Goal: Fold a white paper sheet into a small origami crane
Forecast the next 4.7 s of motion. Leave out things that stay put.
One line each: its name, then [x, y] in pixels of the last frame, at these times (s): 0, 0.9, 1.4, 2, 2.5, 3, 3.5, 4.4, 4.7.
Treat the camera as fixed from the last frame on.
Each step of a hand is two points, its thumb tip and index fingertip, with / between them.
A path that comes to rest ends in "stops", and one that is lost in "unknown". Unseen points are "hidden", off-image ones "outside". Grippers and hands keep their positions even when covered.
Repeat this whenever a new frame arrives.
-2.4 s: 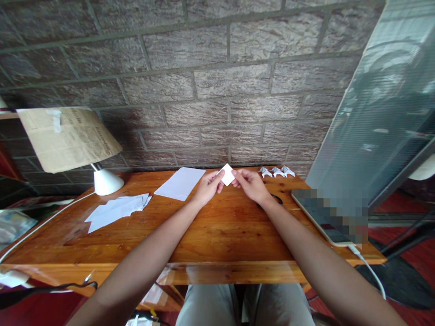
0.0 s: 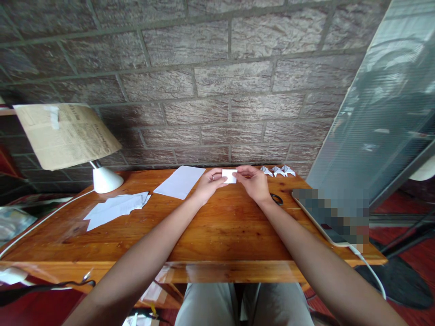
small folded white origami paper: [230, 177] [228, 176] [227, 177] [224, 178] [226, 181] [226, 184] [226, 185] [223, 181] [223, 178]
left hand: [230, 177]/[227, 173] [225, 171]/[225, 170] [225, 170]/[227, 171] [225, 170]/[225, 171] [228, 173]/[230, 172] [227, 173]/[229, 174] [228, 174]/[229, 174] [224, 171]/[223, 170] [222, 169]/[222, 169]
right hand: [232, 172]/[235, 170] [233, 171]/[234, 173] [231, 175]/[226, 170] [228, 180]/[222, 177] [228, 179]/[228, 171] [226, 182]/[226, 178] stops

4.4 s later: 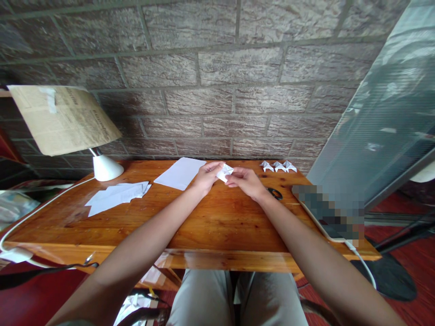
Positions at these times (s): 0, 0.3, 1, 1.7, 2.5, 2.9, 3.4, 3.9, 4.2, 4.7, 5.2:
left hand: [225, 163]/[225, 163] [224, 161]/[223, 161] [225, 161]/[225, 161] [229, 166]/[229, 164] [227, 166]/[225, 164] [227, 169]/[225, 162] [228, 173]/[226, 166] [229, 173]/[227, 166] [230, 171]/[229, 167] [231, 171]/[229, 168] [225, 166]/[224, 163]
right hand: [224, 177]/[225, 174] [225, 175]/[227, 173] [225, 173]/[224, 174] [225, 175]/[226, 176] [228, 172]/[229, 174] [228, 172]/[230, 176] [231, 168]/[231, 165] [229, 172]/[229, 170] [230, 172]/[229, 171] [231, 169]/[230, 171] [228, 182]/[227, 165]

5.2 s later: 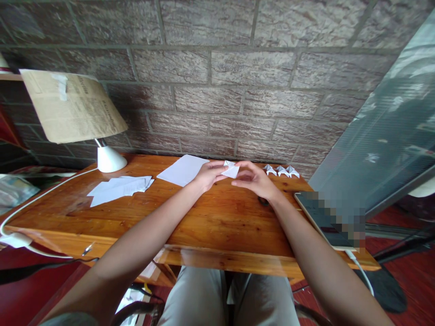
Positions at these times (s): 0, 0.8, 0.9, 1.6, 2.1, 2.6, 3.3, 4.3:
right hand: [233, 183]/[233, 166] [234, 176]/[232, 175] [235, 173]/[233, 174] [236, 171]/[238, 168] [237, 168]/[237, 169] [235, 169]/[236, 169] [232, 171]/[233, 171] [238, 167]/[238, 161]

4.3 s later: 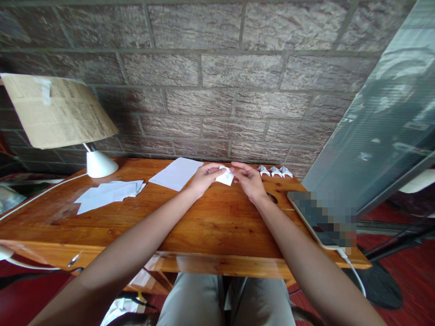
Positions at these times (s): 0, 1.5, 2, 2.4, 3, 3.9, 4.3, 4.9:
left hand: [227, 169]/[225, 168] [223, 170]/[222, 162] [224, 171]/[223, 161] [224, 172]/[223, 160] [225, 172]/[225, 157] [226, 168]/[226, 163] stops
right hand: [229, 169]/[231, 163] [225, 172]/[223, 171] [224, 172]/[224, 172] [225, 173]/[227, 171] [226, 171]/[228, 168] [229, 169]/[230, 170] [224, 173]/[224, 173] [224, 175]/[223, 174]

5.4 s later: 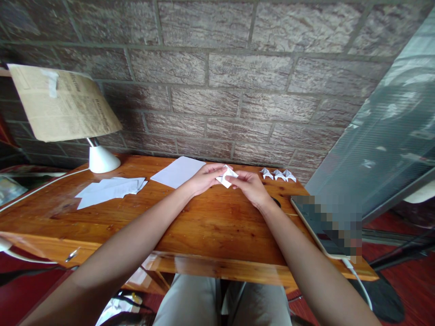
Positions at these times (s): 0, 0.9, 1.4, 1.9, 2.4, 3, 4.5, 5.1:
small folded white origami paper: [226, 176] [227, 176] [227, 176] [228, 176] [230, 175] [229, 177] [229, 183] [226, 186]
left hand: [227, 169]/[232, 168] [228, 168]/[231, 168] [227, 168]/[230, 169] [227, 169]/[230, 169] [229, 172]/[227, 167] [229, 169]/[230, 169] [234, 174]/[233, 175] [232, 179]/[233, 182]
right hand: [227, 177]/[225, 178] [226, 177]/[227, 180] [226, 177]/[226, 180] [226, 178]/[227, 180] [227, 176]/[228, 175] [228, 178]/[229, 177] [225, 184]/[231, 176] [225, 189]/[228, 177]

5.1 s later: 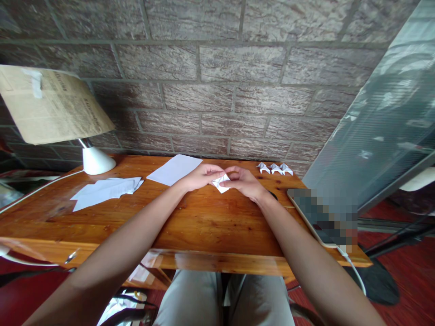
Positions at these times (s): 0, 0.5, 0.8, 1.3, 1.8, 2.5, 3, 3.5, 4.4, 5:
left hand: [227, 174]/[229, 177] [226, 175]/[228, 177] [227, 173]/[228, 177] [227, 176]/[228, 175] [225, 177]/[226, 176] [226, 174]/[226, 173] [224, 170]/[226, 171] [227, 171]/[226, 174] [227, 174]/[229, 172] [227, 175]/[223, 167]
right hand: [221, 185]/[224, 173] [221, 185]/[222, 173] [221, 185]/[223, 174] [221, 184]/[223, 173] [221, 185]/[223, 174] [222, 180]/[223, 171] [222, 181]/[223, 171] [221, 181]/[223, 171] [222, 179]/[225, 171] [227, 170]/[226, 173]

